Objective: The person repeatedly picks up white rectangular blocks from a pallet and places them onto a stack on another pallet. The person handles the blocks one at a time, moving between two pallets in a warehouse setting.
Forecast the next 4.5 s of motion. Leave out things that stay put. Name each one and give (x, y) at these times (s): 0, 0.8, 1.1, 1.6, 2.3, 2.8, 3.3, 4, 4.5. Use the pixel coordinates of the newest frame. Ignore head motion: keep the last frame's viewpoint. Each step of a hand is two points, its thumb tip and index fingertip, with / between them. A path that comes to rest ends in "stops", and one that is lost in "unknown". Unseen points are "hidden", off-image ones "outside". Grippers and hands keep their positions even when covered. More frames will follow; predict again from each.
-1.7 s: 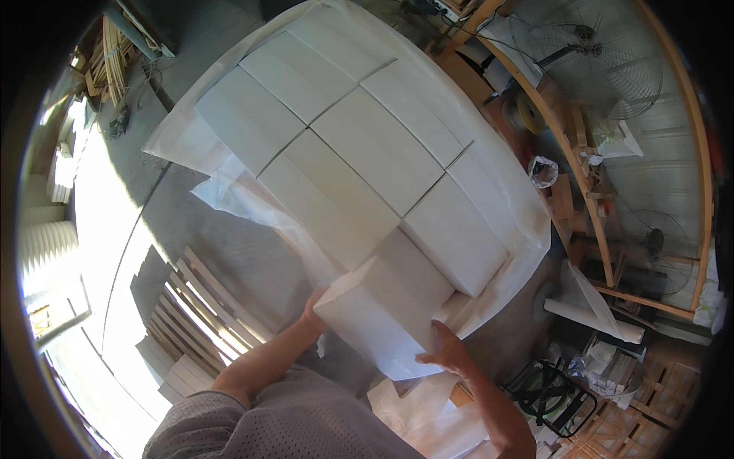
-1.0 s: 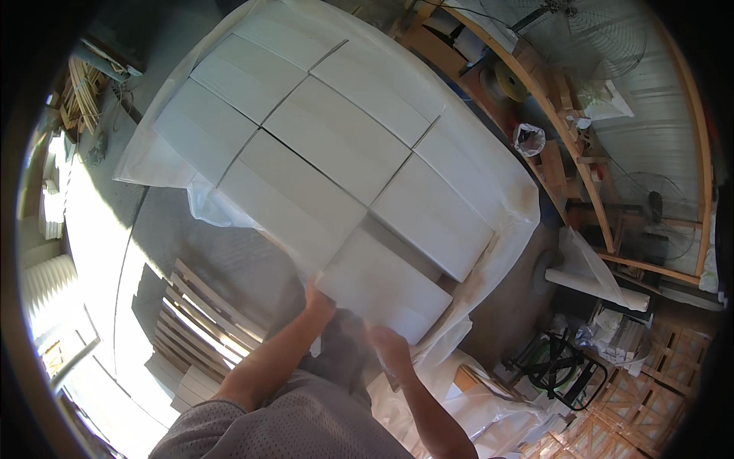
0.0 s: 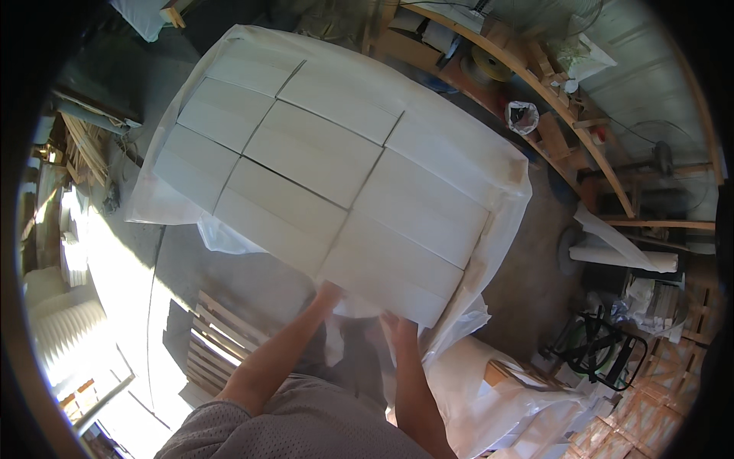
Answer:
left hand: (349, 282)/(351, 281) (317, 276)/(340, 247) (316, 274)/(340, 250) (311, 269)/(338, 245) (296, 257)/(318, 228) (299, 259)/(320, 232) (262, 197)/(279, 179) (254, 188)/(276, 173) (254, 194)/(277, 169)
right hand: (394, 308)/(397, 296) (373, 334)/(371, 334) (360, 348)/(359, 345) (357, 369)/(354, 363) (320, 393)/(319, 389) (300, 352)/(298, 349) (234, 347)/(237, 342) (273, 245)/(282, 246) (247, 288)/(247, 292)

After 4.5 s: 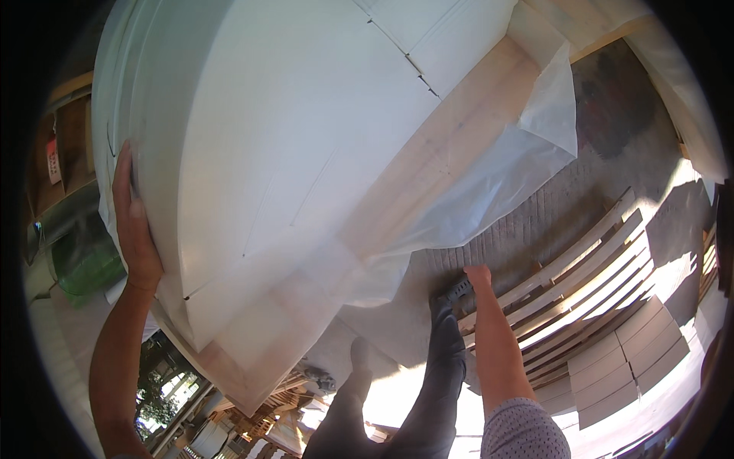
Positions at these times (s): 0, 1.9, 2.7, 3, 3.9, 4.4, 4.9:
left hand: (136, 200)/(128, 147) (354, 369)/(351, 353) (397, 395)/(389, 381) (380, 363)/(373, 348) (418, 394)/(407, 382) (454, 370)/(445, 356) (591, 333)/(578, 322)
right hand: (464, 266)/(471, 269) (398, 419)/(396, 417) (407, 397)/(408, 394) (402, 394)/(403, 391) (411, 423)/(411, 418) (470, 442)/(469, 437) (451, 430)/(445, 425)

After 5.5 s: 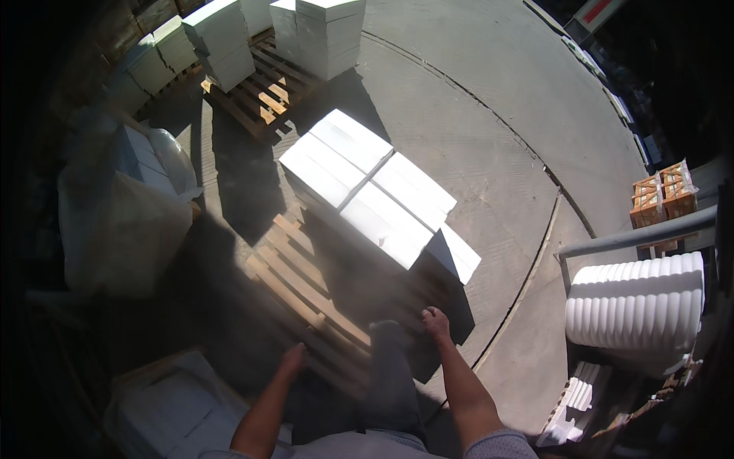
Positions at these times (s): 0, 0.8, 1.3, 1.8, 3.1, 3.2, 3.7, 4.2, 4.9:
white rectangular block: (384, 226) (381, 228) (376, 241) (373, 250) outside outside (249, 428) (274, 436) (289, 452)
left hand: (302, 342)/(308, 348) (357, 251)/(368, 250) (348, 247)/(362, 245) (348, 257)/(358, 254) outside/(259, 452) outside/(260, 453) (258, 421)/(261, 421) (287, 434)/(290, 428) (299, 450)/(296, 441)
right hand: (423, 312)/(428, 311) (414, 234)/(426, 231) (400, 219)/(394, 230) (392, 227)/(386, 233) (241, 440)/(233, 433) (240, 439)/(235, 434) (240, 419)/(241, 416) (262, 431)/(264, 426) (279, 450)/(281, 441)

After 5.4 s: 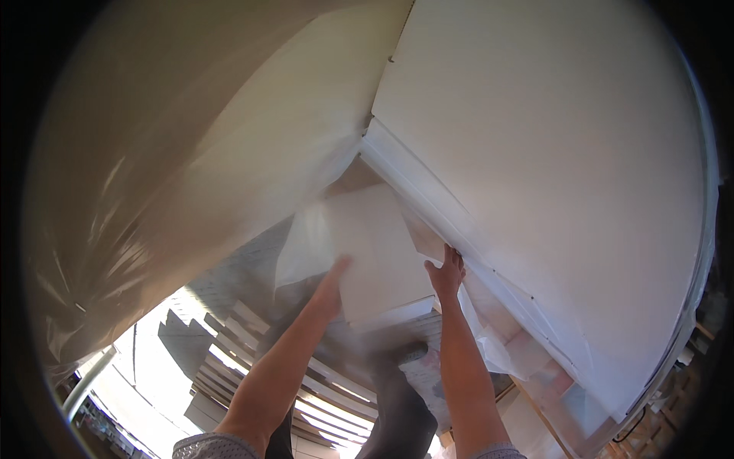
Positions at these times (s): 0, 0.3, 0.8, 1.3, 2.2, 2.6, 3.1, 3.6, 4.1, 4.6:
white rectangular block: (376, 255) (379, 257) (388, 267) (400, 255) (396, 253) (384, 230) (382, 225) (392, 224) stops
left hand: (346, 257)/(361, 260) (347, 258)/(365, 260) (375, 295)/(373, 284) (360, 255)/(363, 261) (368, 238)/(361, 240) (353, 224)/(349, 224) (351, 224)/(346, 222) (341, 224)/(345, 220) (335, 220)/(338, 216) (334, 220)/(338, 217)
right hand: (426, 266)/(440, 251) (402, 308)/(397, 302) (455, 300)/(434, 289) (472, 266)/(453, 253) (459, 270)/(445, 262) (449, 248)/(440, 241) (443, 239)/(434, 234) (423, 264)/(409, 258) (420, 259)/(410, 253) (418, 256)/(407, 250)

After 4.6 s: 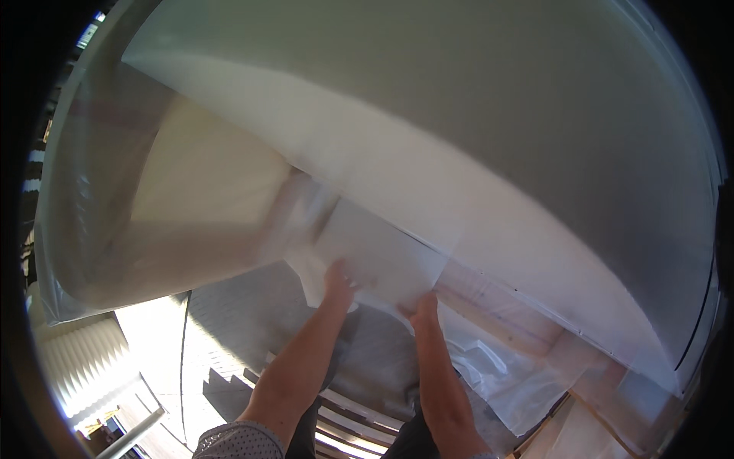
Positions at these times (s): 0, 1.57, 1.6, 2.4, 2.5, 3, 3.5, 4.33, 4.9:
white rectangular block: (378, 252) (402, 275) stops
translucent plastic sheet: (476, 361) (484, 357) (484, 356) (445, 355) (447, 353) (503, 392) stops
left hand: (339, 263)/(344, 260) (406, 310)/(406, 306) (405, 307)/(405, 305) (408, 302)/(411, 306) (407, 302)/(411, 306) (378, 355)/(379, 350) unknown
right hand: (427, 281)/(417, 278) (427, 308)/(436, 304) (425, 309)/(435, 305) (382, 326)/(386, 325) (381, 329)/(384, 328) (409, 369)/(413, 369) (439, 423)/(432, 425) (477, 455)/(470, 453) outside/(330, 455)

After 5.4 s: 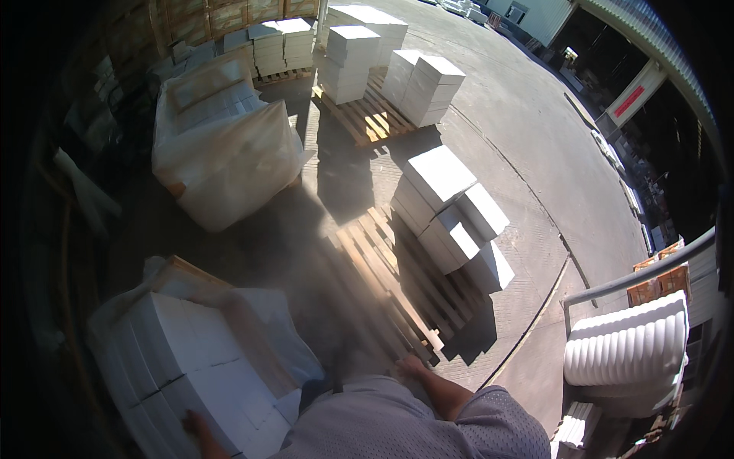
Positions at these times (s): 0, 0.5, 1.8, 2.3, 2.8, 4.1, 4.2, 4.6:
left hand: (195, 413)/(186, 413) (275, 397)/(265, 399) (290, 363)/(290, 368) (303, 319)/(300, 320) (325, 288)/(323, 290) (431, 221)/(424, 223) stops
right hand: (398, 368)/(398, 365) (398, 336)/(399, 337) (427, 364)/(424, 367) (420, 362)/(418, 364) (438, 360)/(438, 363) (476, 251)/(481, 250) (476, 249)/(481, 247) (476, 247)/(482, 253)

